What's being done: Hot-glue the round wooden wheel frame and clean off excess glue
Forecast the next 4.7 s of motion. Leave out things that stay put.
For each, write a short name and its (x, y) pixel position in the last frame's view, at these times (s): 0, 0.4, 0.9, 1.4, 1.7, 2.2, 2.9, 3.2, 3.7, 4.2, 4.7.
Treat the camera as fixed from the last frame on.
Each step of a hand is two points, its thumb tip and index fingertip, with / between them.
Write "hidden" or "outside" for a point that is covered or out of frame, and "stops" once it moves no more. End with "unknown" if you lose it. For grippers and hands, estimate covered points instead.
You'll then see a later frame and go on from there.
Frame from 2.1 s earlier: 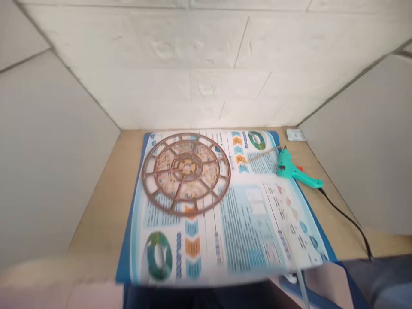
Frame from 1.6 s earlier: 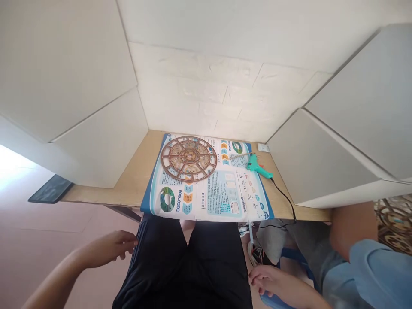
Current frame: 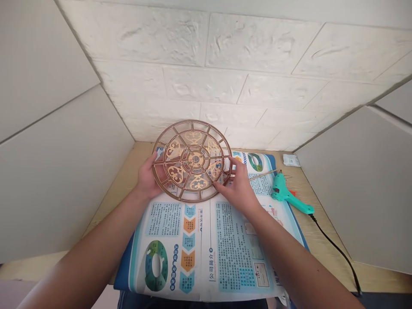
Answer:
teal hot glue gun: (286, 195) (286, 195) (286, 195) (286, 195) (286, 195) (286, 195) (286, 195) (280, 188) (306, 185) (263, 188) (235, 189)
right hand: (215, 182)/(227, 157) (213, 181)/(227, 158) (218, 172)/(231, 157) (242, 162)/(248, 151) (242, 165)/(247, 149) (272, 148)/(268, 146) (290, 227)/(286, 221) (293, 207)/(287, 189) (296, 203)/(292, 196) unknown

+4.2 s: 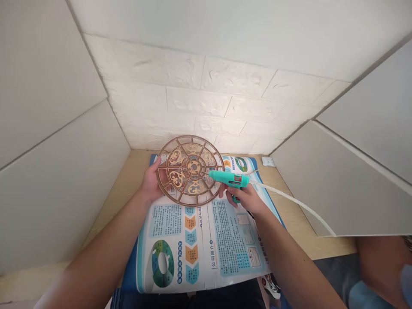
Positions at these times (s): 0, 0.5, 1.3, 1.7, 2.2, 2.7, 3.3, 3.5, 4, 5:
round wooden wheel frame: (192, 169) (192, 169) (191, 170) (190, 169) (191, 170) (191, 170) (192, 171) (193, 174) (195, 182) (190, 182)
teal hot glue gun: (249, 183) (226, 185) (224, 186) (224, 185) (224, 188) (223, 188) (255, 168) (262, 162) (273, 188) (270, 203)
left hand: (162, 159)/(178, 162) (163, 158)/(181, 160) (159, 158)/(178, 160) (159, 158)/(176, 160) (162, 158)/(179, 162) (162, 159)/(179, 161) (163, 158)/(180, 161) (164, 159)/(182, 162) (172, 166)/(177, 162) (192, 190)/(191, 192)

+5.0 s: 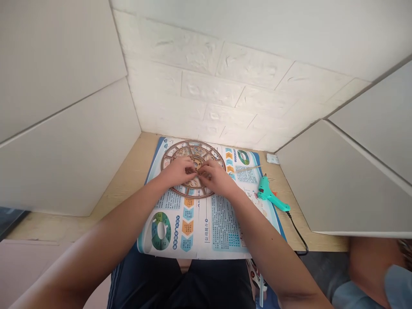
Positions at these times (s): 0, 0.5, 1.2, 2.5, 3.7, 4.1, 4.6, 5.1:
right hand: (200, 176)/(198, 175) (201, 173)/(198, 176) (204, 173)/(199, 176) (203, 175)/(201, 179) (203, 179)/(199, 179) (203, 176)/(201, 179) (212, 169)/(205, 173) (206, 176)/(198, 178)

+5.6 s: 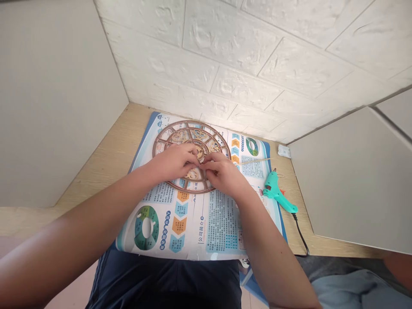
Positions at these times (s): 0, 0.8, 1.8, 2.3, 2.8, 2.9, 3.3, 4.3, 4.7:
right hand: (208, 168)/(197, 171) (379, 173)/(343, 149) unknown

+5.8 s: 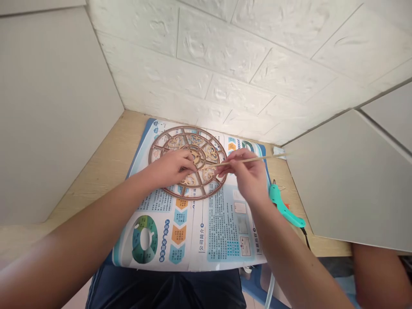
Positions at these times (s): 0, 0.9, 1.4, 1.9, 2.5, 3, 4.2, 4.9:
thin wooden stick: (250, 160) (241, 164) (245, 166) (247, 166) (243, 164) stops
right hand: (233, 157)/(234, 159) (213, 164)/(213, 169) (214, 163)/(215, 168) (215, 164)/(214, 169) (213, 163)/(213, 169) (212, 163)/(213, 169) (211, 165)/(211, 172) (211, 167)/(209, 175)

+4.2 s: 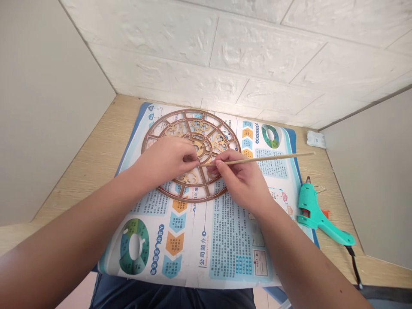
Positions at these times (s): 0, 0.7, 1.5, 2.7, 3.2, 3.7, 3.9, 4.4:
thin wooden stick: (257, 160) (258, 159) (255, 163) (254, 166) (259, 157) (263, 160) (260, 163) (252, 209)
right hand: (215, 160)/(214, 169) (213, 162)/(212, 173) (211, 164)/(214, 176) (206, 166)/(211, 179) (209, 163)/(209, 172) (210, 163)/(208, 169) (208, 164)/(207, 171) (209, 175)/(212, 187)

